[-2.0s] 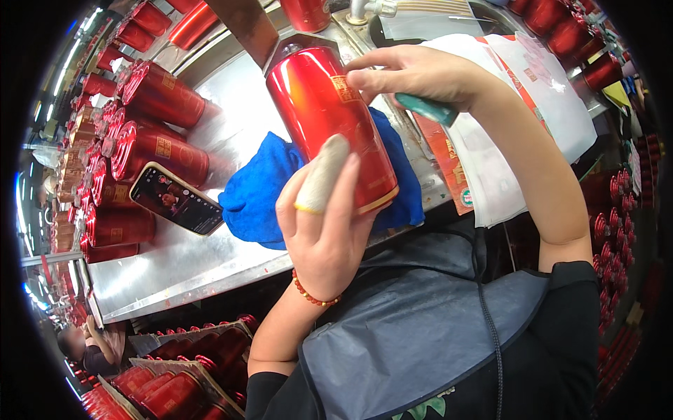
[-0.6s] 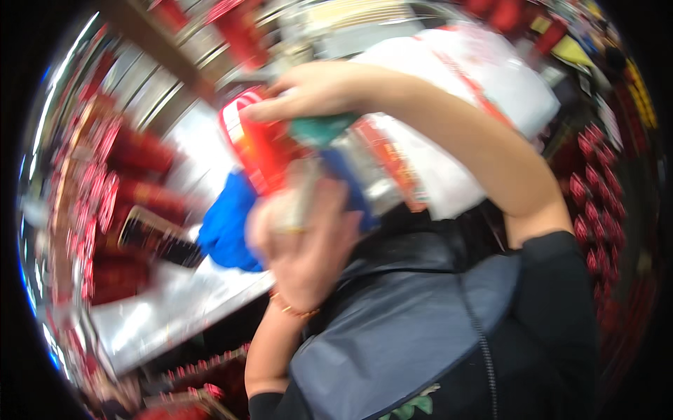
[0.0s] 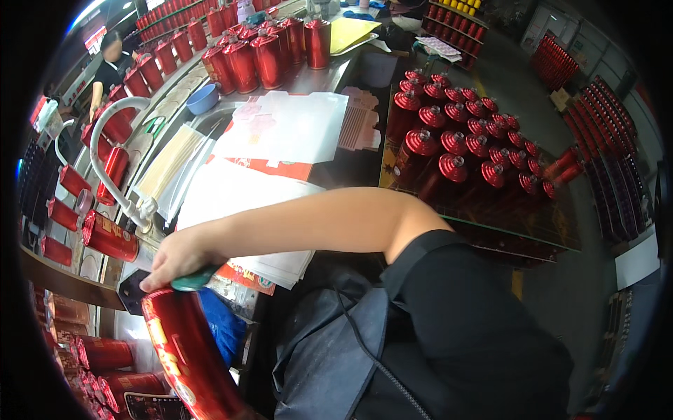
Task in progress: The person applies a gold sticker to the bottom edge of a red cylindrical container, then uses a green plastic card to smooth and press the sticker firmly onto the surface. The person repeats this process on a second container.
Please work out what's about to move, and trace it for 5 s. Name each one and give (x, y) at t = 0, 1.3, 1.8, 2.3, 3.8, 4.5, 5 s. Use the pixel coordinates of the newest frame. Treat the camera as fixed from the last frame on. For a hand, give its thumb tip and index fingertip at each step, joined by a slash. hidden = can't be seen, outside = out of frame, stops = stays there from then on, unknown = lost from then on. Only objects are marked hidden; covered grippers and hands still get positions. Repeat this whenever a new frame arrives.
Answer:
red cylindrical bottle: (189, 352) (573, 153) (563, 154) hidden hidden hidden hidden
green plastic card: (193, 279) (552, 168) (539, 175) (479, 49) (145, 205) (134, 204) (171, 247)
left hand: (190, 395)/(158, 371) (195, 287)/(183, 255) (219, 262)/(202, 235) (237, 280)/(209, 248) (253, 352)/(227, 345) (197, 398)/(171, 403) (80, 352)/(66, 355)
right hand: (141, 288)/(167, 292) (563, 157)/(568, 162) (547, 163)/(552, 164) (469, 17)/(462, 6) (118, 211)/(114, 208) (112, 232)/(108, 222) (149, 280)/(132, 272)

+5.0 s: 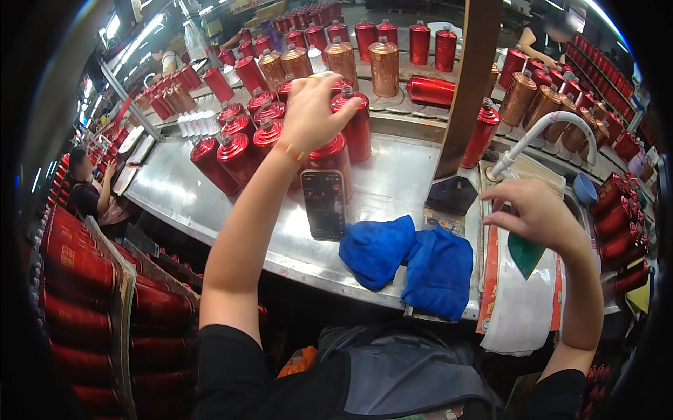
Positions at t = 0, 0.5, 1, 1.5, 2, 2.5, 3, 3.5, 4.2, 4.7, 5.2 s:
red cylindrical bottle: (353, 126) (370, 133) (378, 131) (394, 133) (462, 272) (450, 263) (435, 245) (430, 251) (442, 248) (450, 240) (450, 240)
green plastic card: (525, 252) (535, 312) (532, 307) (543, 286) (504, 295) (484, 288) (551, 218) (557, 225) (556, 254) (522, 317) (494, 331)
gold sticker strip: hidden hidden hidden hidden hidden hidden hidden hidden (530, 227) (484, 290) (466, 295)
left hand: (354, 104)/(335, 78) (383, 127)/(374, 89) (386, 134)/(386, 96) (402, 137)/(377, 84) (453, 231)/(451, 199) (445, 226)/(450, 218) (418, 211)/(434, 214) (411, 216)/(425, 213) (431, 211)/(444, 209) (468, 315)/(467, 259) (449, 304)/(453, 287)
right hand: (489, 223)/(488, 200) (508, 283)/(508, 260) (506, 280)/(506, 259) (525, 247)/(523, 230) (483, 268)/(471, 240) (454, 248)/(460, 240) (541, 191)/(535, 203) (551, 215)/(553, 209) (536, 222)/(534, 222) (489, 290)/(476, 285) (472, 292)/(466, 292)

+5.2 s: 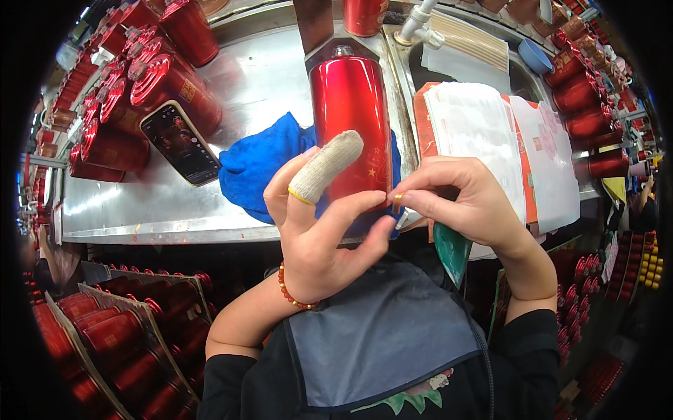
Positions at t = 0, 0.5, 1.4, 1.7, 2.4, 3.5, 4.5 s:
green plastic card: (452, 252) (439, 254) (435, 247) (465, 251) (436, 251) (433, 248) (433, 244)
gold sticker strip: (397, 204) (383, 209) (392, 222) (383, 216) (371, 209) stops
left hand: (378, 220)/(373, 198) (363, 217)/(363, 200) (372, 241)/(368, 229) (345, 228)/(345, 220) (348, 219)/(348, 214) (348, 208)/(322, 193) (357, 218)/(318, 188)
right hand: (405, 199)/(397, 199) (398, 208)/(392, 201) (412, 219)/(401, 196) (432, 226)/(423, 194) (386, 214)/(387, 215) (389, 205)/(395, 209) (390, 203)/(397, 207)

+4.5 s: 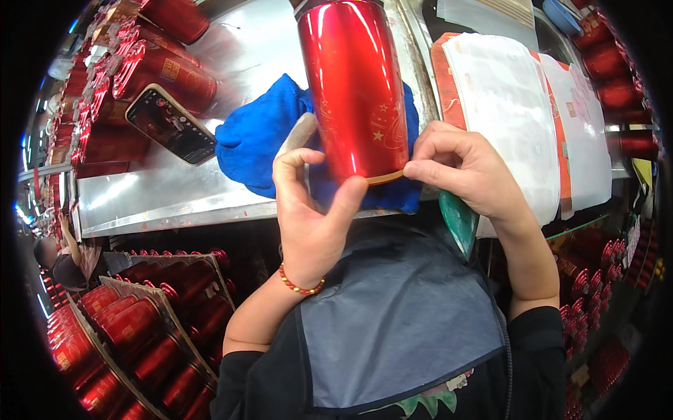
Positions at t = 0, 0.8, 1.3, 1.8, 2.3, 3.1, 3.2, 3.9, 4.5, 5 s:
gold sticker strip: (385, 177) (380, 178) (385, 179) (376, 182) stops
left hand: (369, 189)/(322, 157) (344, 210)/(349, 189) (383, 177)/(384, 128) (368, 179)/(333, 116) (360, 179)/(318, 117) (374, 210)/(399, 199) (380, 207)/(405, 197) (355, 184)/(323, 139) (379, 188)/(395, 160) (359, 180)/(325, 132)

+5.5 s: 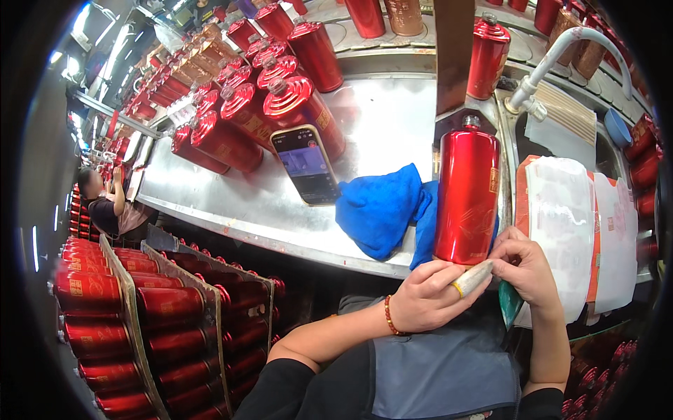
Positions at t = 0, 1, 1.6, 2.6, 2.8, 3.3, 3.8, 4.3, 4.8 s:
green plastic card: (509, 302) (512, 305) (502, 308) (495, 311) (498, 308) (522, 211) (516, 215) stops
gold sticker strip: (463, 265) (462, 265) (459, 265) (447, 261) (446, 262) (464, 261) stops
left hand: (465, 290)/(483, 280) (451, 255)/(449, 204) (449, 262)/(431, 199) (443, 263)/(426, 205) (417, 276)/(422, 245) (424, 275)/(442, 271) (441, 274)/(450, 246) (451, 258)/(428, 200) (450, 259)/(428, 199)
right hand: (485, 265)/(489, 266) (485, 267)/(491, 268) (474, 268)/(479, 225) (464, 266)/(475, 223) (472, 258)/(482, 217) (476, 178)/(467, 167) (467, 190)/(469, 159) stops

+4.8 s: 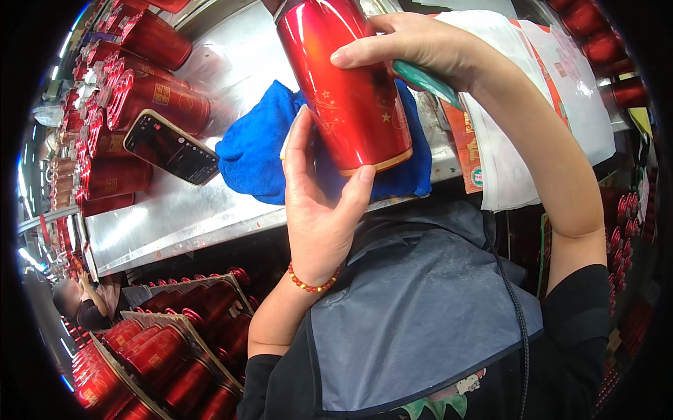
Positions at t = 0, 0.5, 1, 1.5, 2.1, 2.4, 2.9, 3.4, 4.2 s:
green plastic card: (427, 84) (429, 85) (430, 82) (430, 84) (441, 57) (423, 72) (413, 92) (416, 78) (398, 84)
gold sticker strip: (389, 163) (380, 167) (375, 168) (374, 169) (386, 164) (394, 160) stops
left hand: (368, 169)/(308, 111) (340, 202)/(332, 167) (375, 200)/(396, 183) (374, 201)/(391, 185) (361, 203)/(367, 183) (370, 200)/(379, 181) stops
right hand: (334, 74)/(343, 48) (335, 70)/(337, 50) (338, 71)/(344, 49) (336, 72)/(343, 50) (354, 43)/(359, 54) (328, 58)/(347, 45) (319, 71)/(348, 38) (322, 71)/(351, 36) (314, 66)/(340, 39)

